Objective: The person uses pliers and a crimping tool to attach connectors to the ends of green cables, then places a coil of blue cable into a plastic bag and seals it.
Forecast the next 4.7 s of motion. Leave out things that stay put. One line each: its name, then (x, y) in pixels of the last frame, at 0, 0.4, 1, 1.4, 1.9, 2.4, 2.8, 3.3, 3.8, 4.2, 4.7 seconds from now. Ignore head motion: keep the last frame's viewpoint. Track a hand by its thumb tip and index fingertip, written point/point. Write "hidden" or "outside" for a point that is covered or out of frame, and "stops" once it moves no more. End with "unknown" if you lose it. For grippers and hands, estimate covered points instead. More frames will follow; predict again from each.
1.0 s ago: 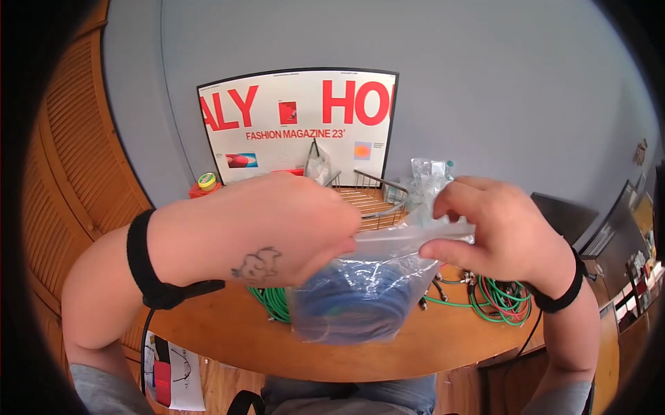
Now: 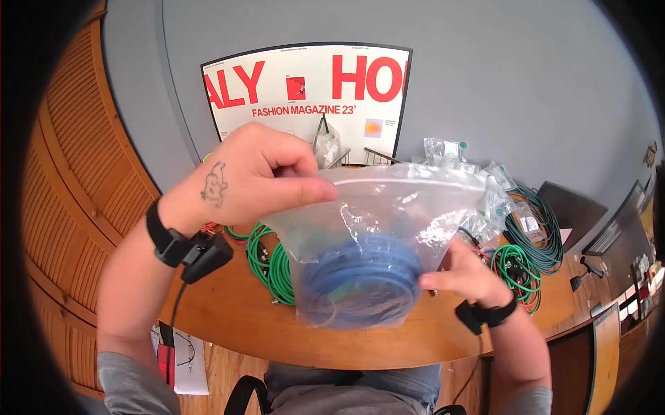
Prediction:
clear plastic bag with coiled blue cable: (364, 254) (350, 249) (348, 254) (349, 283) (366, 302) (359, 318) (361, 319) (358, 332) (350, 352) (342, 347) (251, 336)
left hand: (317, 197)/(298, 192) (284, 192)/(329, 194) (316, 235)/(319, 210) (305, 254)/(303, 255) (344, 311)/(364, 273) (337, 342)/(357, 297) (338, 344)/(361, 298) (335, 396)/(373, 354) (321, 403)/(362, 370) (314, 400)/(354, 371) (179, 352)/(247, 288)
right hand: (422, 281)/(414, 229) (387, 225)/(379, 213) (387, 220)/(382, 208) (406, 246)/(412, 252) (418, 276)/(409, 273) (379, 377)/(387, 313) (372, 379)/(385, 318) (369, 394)/(383, 337) (389, 349)/(377, 322) (379, 385)/(369, 358) (307, 337)/(295, 290)

